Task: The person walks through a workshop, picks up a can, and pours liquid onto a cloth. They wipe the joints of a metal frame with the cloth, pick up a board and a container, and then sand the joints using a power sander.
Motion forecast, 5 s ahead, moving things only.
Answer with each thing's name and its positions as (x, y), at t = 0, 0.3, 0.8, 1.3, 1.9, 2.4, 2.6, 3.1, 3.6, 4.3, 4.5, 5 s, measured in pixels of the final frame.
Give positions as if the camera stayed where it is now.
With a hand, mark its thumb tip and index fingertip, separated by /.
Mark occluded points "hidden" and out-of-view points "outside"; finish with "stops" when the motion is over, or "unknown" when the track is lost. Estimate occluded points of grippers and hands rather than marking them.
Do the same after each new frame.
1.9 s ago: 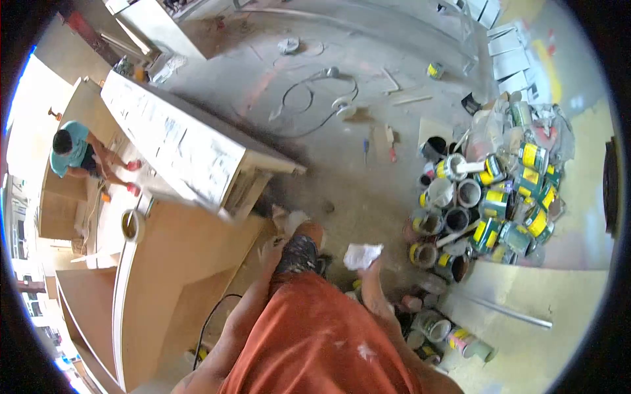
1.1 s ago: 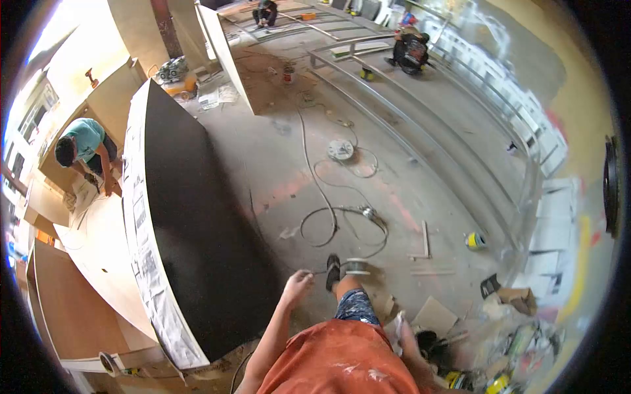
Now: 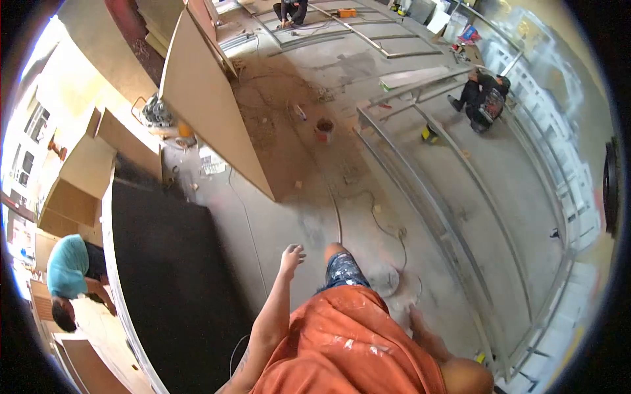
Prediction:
white cloth rag: (405, 317) (386, 220) (334, 69) (300, 117) (363, 93) (366, 105) (367, 104) (363, 107) (354, 115) (362, 109) (373, 104) (368, 103)
left hand: (298, 245)/(300, 244) (296, 183)/(297, 185) (280, 92)/(280, 94) (292, 68)/(292, 70) (353, 61)/(355, 63) (396, 100)/(401, 103) (396, 101)/(401, 104) (392, 101)/(396, 105) stops
right hand: (412, 299)/(407, 304) (384, 223)/(384, 233) (341, 59)/(340, 68) (323, 114)/(318, 120) (362, 92)/(366, 96) (363, 101)/(370, 103) (361, 102)/(369, 103) (358, 106)/(364, 106) (349, 113)/(352, 114) (365, 108)/(367, 109) (371, 102)/(375, 103) (368, 102)/(370, 102)

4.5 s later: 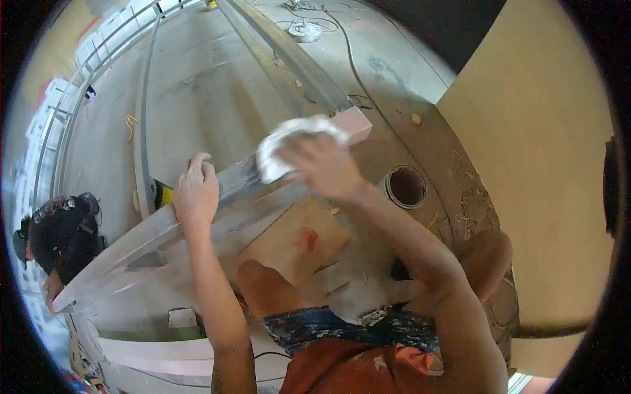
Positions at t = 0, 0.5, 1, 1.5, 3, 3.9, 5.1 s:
white cloth rag: (294, 145) (314, 134) (352, 106) (354, 117) (359, 111) (325, 139) (367, 120)
right hand: (295, 176)/(284, 150) (313, 153)/(307, 135) (362, 99)/(351, 107) (350, 124)/(374, 121) (359, 131)/(369, 107) (310, 162)/(297, 142) (392, 116)/(379, 109)

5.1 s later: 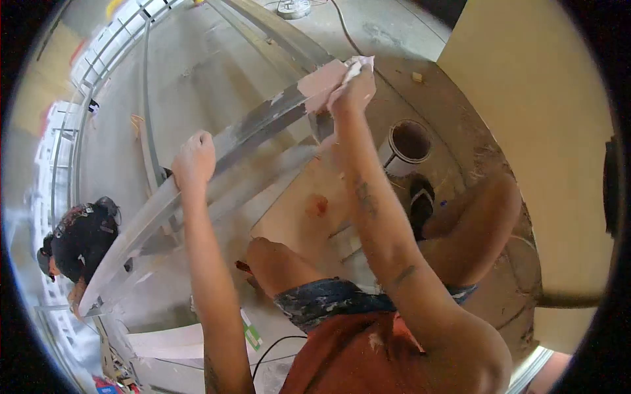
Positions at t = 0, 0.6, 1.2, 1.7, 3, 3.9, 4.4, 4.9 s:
white cloth rag: (354, 73) (338, 133) (345, 136) (342, 135) (329, 138) (325, 148) (328, 134) (293, 144)
right hand: (377, 65)/(365, 61) (343, 138)/(340, 122) (348, 123)/(348, 115) (341, 132)/(346, 135) (351, 124)/(339, 122) (337, 140)/(325, 142) (323, 132)/(332, 116) (295, 158)/(289, 143)

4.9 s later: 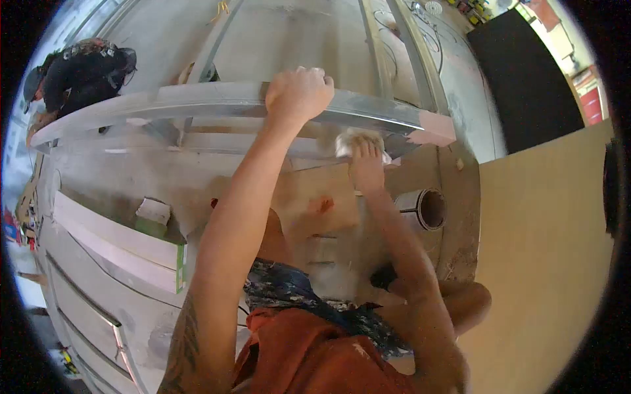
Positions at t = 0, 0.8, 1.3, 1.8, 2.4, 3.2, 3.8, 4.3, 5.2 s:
white cloth rag: (359, 144) (362, 138) (359, 146) (413, 179) (435, 174) (450, 128) (427, 115) (406, 105) (411, 109)
right hand: (351, 155)/(357, 140) (353, 148)/(356, 140) (356, 143)/(361, 140) (414, 177)/(418, 172) (437, 170)/(439, 166) (445, 123)/(448, 104) (385, 105)/(393, 115) (416, 99)/(405, 97) (408, 113)/(399, 102)

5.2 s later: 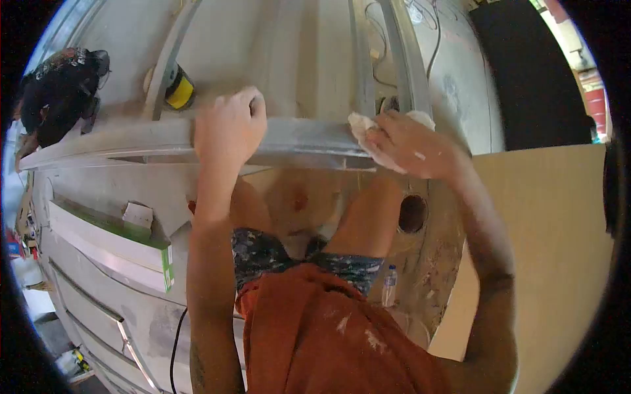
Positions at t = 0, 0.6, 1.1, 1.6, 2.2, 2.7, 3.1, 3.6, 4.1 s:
white cloth rag: (380, 133) (407, 88) (371, 79) (364, 155) (370, 151) (371, 155) (365, 146) (379, 139) (402, 127)
left hand: (254, 98)/(252, 102) (249, 97)/(250, 99) (365, 52)/(369, 65) (360, 159)/(363, 159) (352, 171)/(361, 164) (357, 167)/(358, 163) (356, 162)/(359, 158) (367, 155)/(365, 158) (402, 126)/(392, 143)
right hand: (376, 138)/(366, 123) (403, 90)/(414, 101) (389, 33)/(391, 31) (413, 65)/(414, 55) (414, 63)/(414, 61) (408, 61)/(411, 63) (409, 51)/(408, 52) (404, 56)/(407, 51) (402, 54)/(405, 52)

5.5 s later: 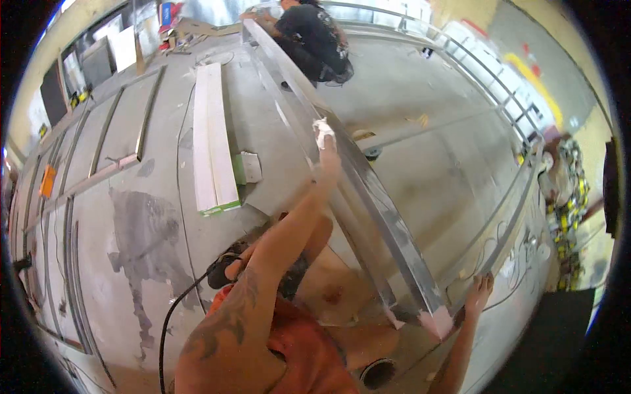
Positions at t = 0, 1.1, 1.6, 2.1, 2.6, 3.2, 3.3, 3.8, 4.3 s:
white cloth rag: (323, 132) (310, 137) (315, 134) (310, 122) (306, 121) (292, 160) (305, 154) (303, 153) (300, 150)
left hand: (327, 125)/(330, 116) (324, 137)/(313, 133) (330, 137)/(317, 126) (314, 108)/(305, 107) (319, 113)/(306, 107) (288, 162)/(294, 158) (302, 153)/(302, 149) (309, 149)/(303, 147) (299, 140)/(296, 140)

